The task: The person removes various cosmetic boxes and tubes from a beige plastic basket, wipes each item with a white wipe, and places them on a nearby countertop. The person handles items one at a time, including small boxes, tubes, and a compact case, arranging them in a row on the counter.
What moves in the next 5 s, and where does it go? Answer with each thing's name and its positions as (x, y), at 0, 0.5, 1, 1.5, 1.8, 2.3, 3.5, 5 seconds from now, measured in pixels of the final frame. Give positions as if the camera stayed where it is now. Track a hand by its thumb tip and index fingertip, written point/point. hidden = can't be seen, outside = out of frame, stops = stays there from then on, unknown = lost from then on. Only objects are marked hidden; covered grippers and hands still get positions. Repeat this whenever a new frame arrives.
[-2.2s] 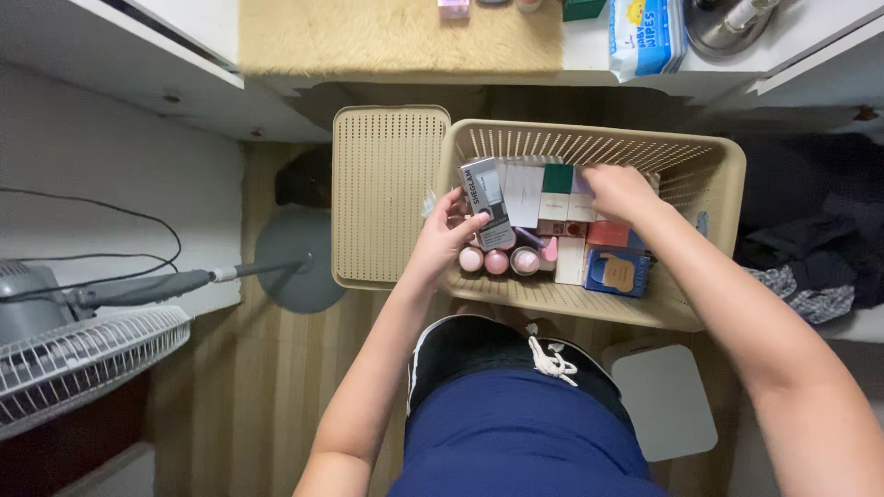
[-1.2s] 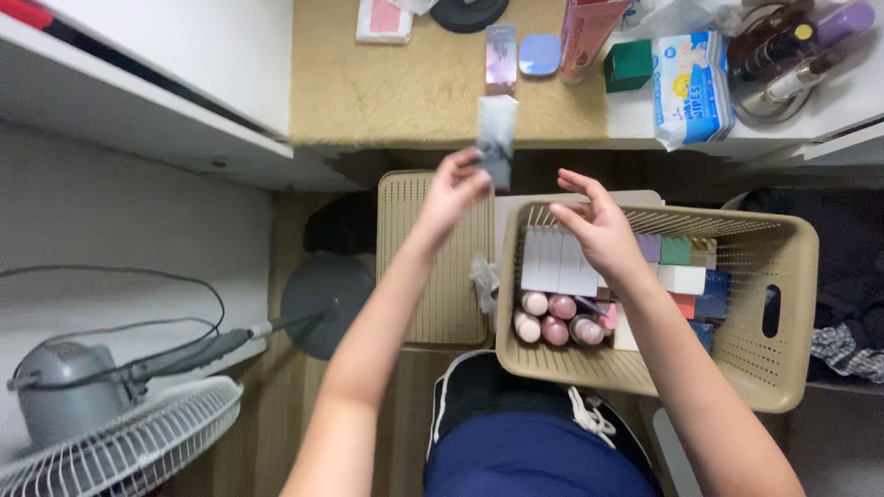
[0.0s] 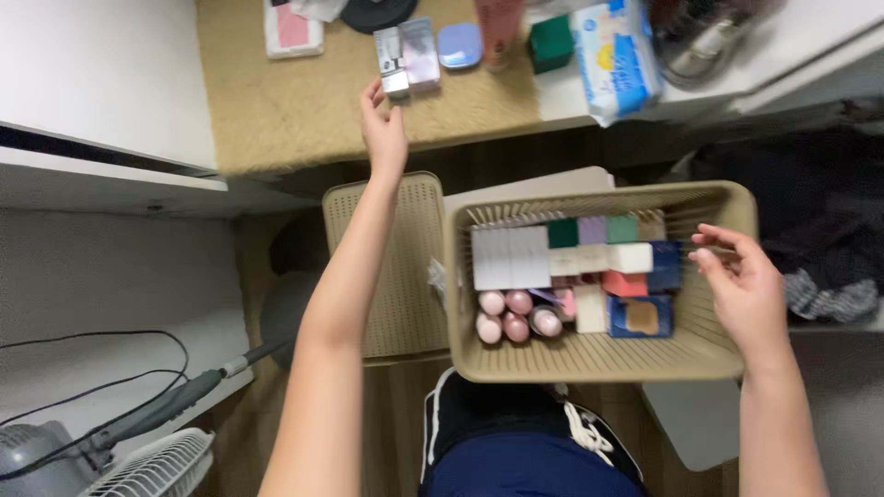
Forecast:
coral red cosmetic box: (624, 283) (624, 283) (624, 283) (645, 289) (670, 306) (638, 306) (473, 199) (376, 88)
left hand: (401, 108)/(381, 82) (604, 301)/(615, 284) (609, 357)/(610, 339) (602, 362)/(601, 342) (616, 367)/(613, 345) (652, 384)/(648, 344) (472, 251)/(453, 212) (418, 193)/(410, 166)
right hand: (694, 256)/(696, 231) (688, 325)/(694, 304) (648, 324)/(677, 307) (658, 314)/(682, 312) (704, 334)/(725, 334) (715, 312)/(711, 322) (470, 267)/(466, 189) (576, 291)/(577, 258)

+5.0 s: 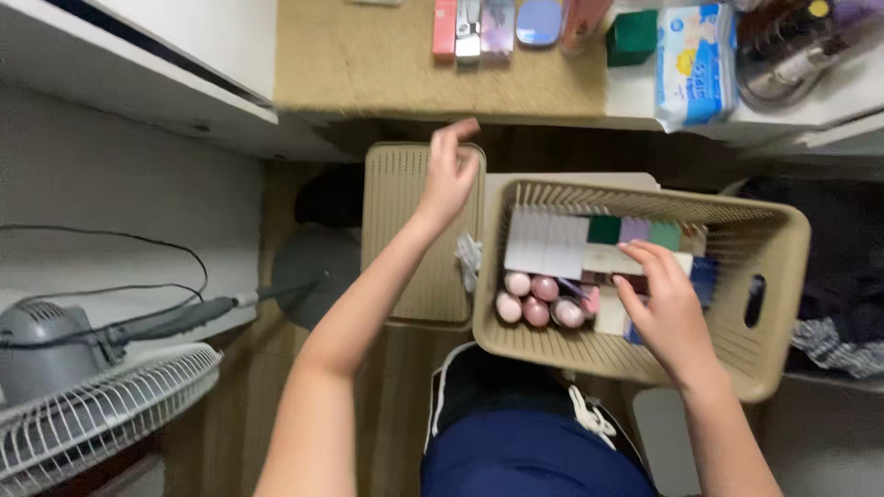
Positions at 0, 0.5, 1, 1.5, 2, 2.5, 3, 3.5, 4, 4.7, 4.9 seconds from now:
blue box with tan picture: (634, 331) (634, 331) (634, 331) (634, 331) (668, 340) (687, 348) (642, 252) (550, 223) (435, 109) (422, 40) (413, 38)
left hand: (472, 158)/(471, 128) (578, 334)/(594, 324) (615, 349)/(625, 342) (652, 333)/(657, 321) (655, 340)/(655, 317) (714, 361)/(723, 335) (600, 270)/(610, 241) (516, 265)/(494, 205) (401, 107)/(401, 91) (395, 23)/(391, 5) (424, 33)/(411, 5)
right hand: (617, 281)/(625, 248) (645, 357)/(645, 345) (730, 377)/(728, 369) (776, 388)/(771, 372) (795, 391)/(789, 375) (779, 383)/(772, 357) (709, 315)/(691, 293) (592, 268)/(575, 251) (504, 221)/(505, 196) (527, 210)/(525, 195) (534, 210)/(531, 194)

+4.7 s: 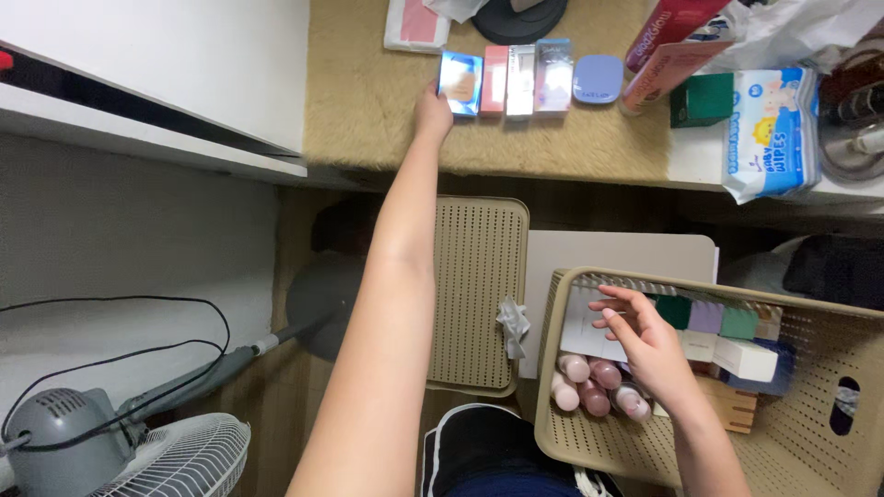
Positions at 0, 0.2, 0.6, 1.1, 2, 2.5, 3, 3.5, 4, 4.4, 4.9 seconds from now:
shiny dark blue box: (769, 369) (769, 369) (769, 369) (769, 369) (769, 369) (769, 369) (743, 380) (776, 401) (780, 434) (508, 278) (397, 99)
left hand: (447, 79)/(442, 59) (482, 96)/(469, 66) (746, 297)/(780, 267) outside (796, 447)/(777, 403) (779, 439)/(756, 395) (731, 436)/(714, 399) (703, 451)/(693, 420) (765, 462)/(820, 463) (482, 311)/(548, 308) (392, 101)/(368, 94)
right hand: (609, 313)/(602, 290) (620, 316)/(611, 292) (716, 376)/(701, 347) outside (830, 431)/(846, 390) (815, 424)/(828, 389) (797, 410)/(802, 371) (826, 470)/(847, 410) outside (586, 477)/(584, 462) (578, 327)/(574, 311)

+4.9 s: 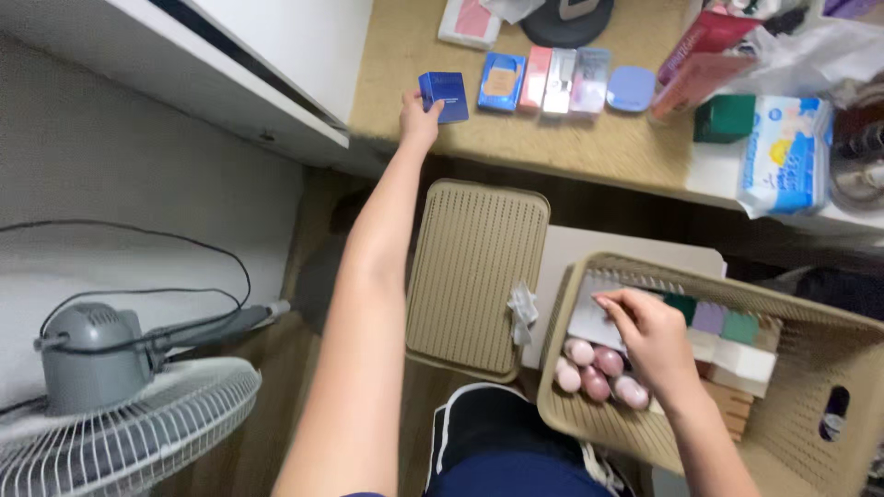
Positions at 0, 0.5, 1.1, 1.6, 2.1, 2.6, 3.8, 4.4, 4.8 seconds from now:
tall white box with red stripe: (743, 367) (743, 367) (743, 367) (743, 367) (726, 350) (722, 344) (643, 355) (628, 373) (619, 380)
left hand: (442, 96)/(420, 88) (439, 73)/(434, 51) (547, 129)/(543, 75) (774, 386)/(806, 367) (749, 394)/(787, 365) (749, 390)/(768, 360) (677, 355)/(715, 351) (657, 380)/(677, 363) (640, 392)/(662, 374)
right hand: (605, 305)/(602, 292) (581, 283)/(593, 240) (630, 351)/(645, 306) (763, 484)/(761, 461) outside/(814, 493) outside outside (802, 485)/(794, 464) (764, 466)/(759, 451)

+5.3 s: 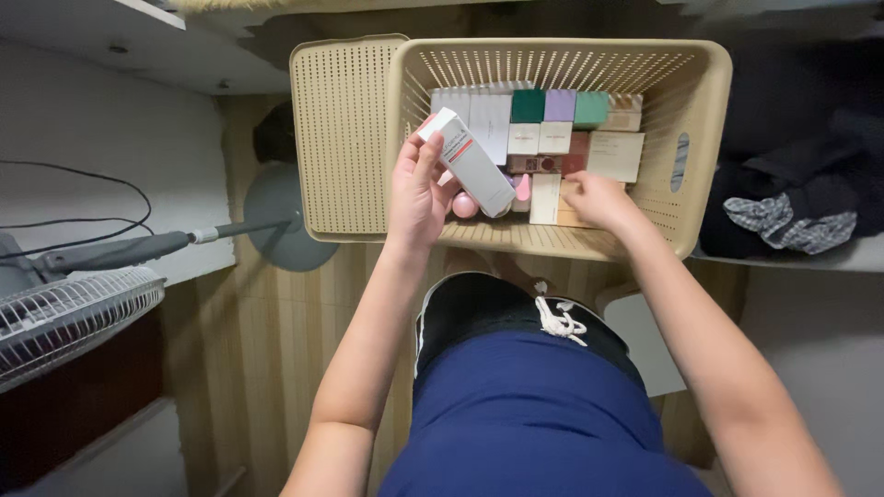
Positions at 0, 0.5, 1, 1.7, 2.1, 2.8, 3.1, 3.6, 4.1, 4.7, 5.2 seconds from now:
tall white box with red stripe: (467, 163) (460, 166) (457, 168) (463, 165) (466, 166) (450, 179) (457, 177) (494, 170) (541, 197) (438, 143) (307, 69)
small brown lip tint box: (548, 163) (548, 163) (544, 161) (563, 164) (570, 172) (552, 164) (551, 165) (552, 165) hidden hidden hidden
left hand: (433, 137)/(439, 119) (425, 142)/(427, 123) (424, 146)/(425, 127) (429, 144)/(429, 124) (432, 143)/(431, 123) (417, 158)/(420, 138) (425, 155)/(426, 134) (462, 147)/(462, 127) (514, 145)/(520, 135) (415, 144)/(459, 130) (283, 71)/(321, 56)
right hand: (568, 194)/(569, 178) (557, 181)/(568, 164) (561, 171)/(561, 168) (580, 165)/(585, 164) (590, 172)/(599, 171) (567, 170)/(574, 161) (567, 172)/(571, 162) (569, 188)/(581, 157) (588, 190)/(558, 179) (464, 135)/(447, 126) (342, 73)/(340, 62)

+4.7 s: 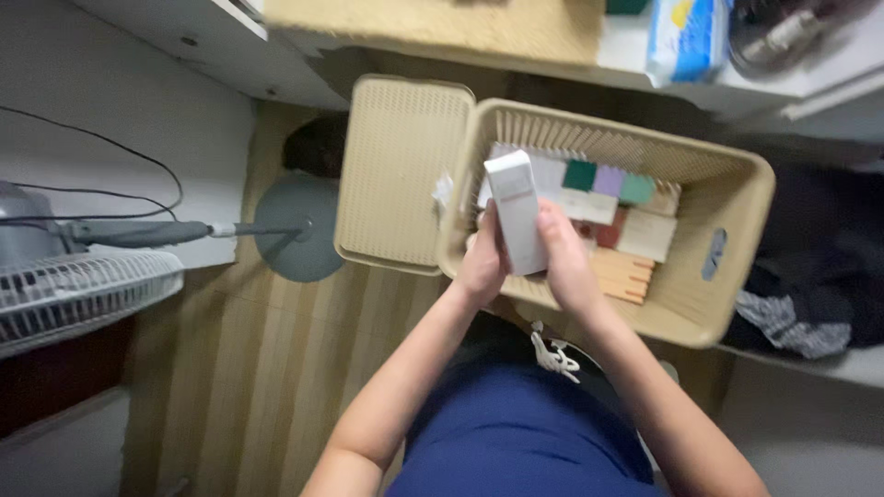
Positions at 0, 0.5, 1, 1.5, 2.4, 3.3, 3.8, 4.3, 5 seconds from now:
tall white box with red stripe: (517, 213) (411, 123) (350, 71) (289, 65) (357, 77) (340, 24) outside (350, 17) hidden
white wipe: (442, 193) (442, 193) (442, 193) (436, 214) outside outside (344, 24) (386, 91) (440, 76)
left hand: (490, 206)/(530, 200) (384, 116)/(420, 109) (321, 59)/(364, 63) (254, 58)/(299, 50) (327, 63)/(382, 48) (373, 68)/(416, 59) (314, 40)/(344, 3) (347, 80)/(359, 21) (403, 126)/(448, 107)
right hand: (549, 215)/(528, 200) (446, 135)/(444, 124) (435, 114)/(438, 103) (420, 190)/(428, 184) (329, 76)/outside (300, 103)/(347, 13) (327, 100)/(374, 14) (409, 138)/(419, 117) (441, 66)/(461, 33)

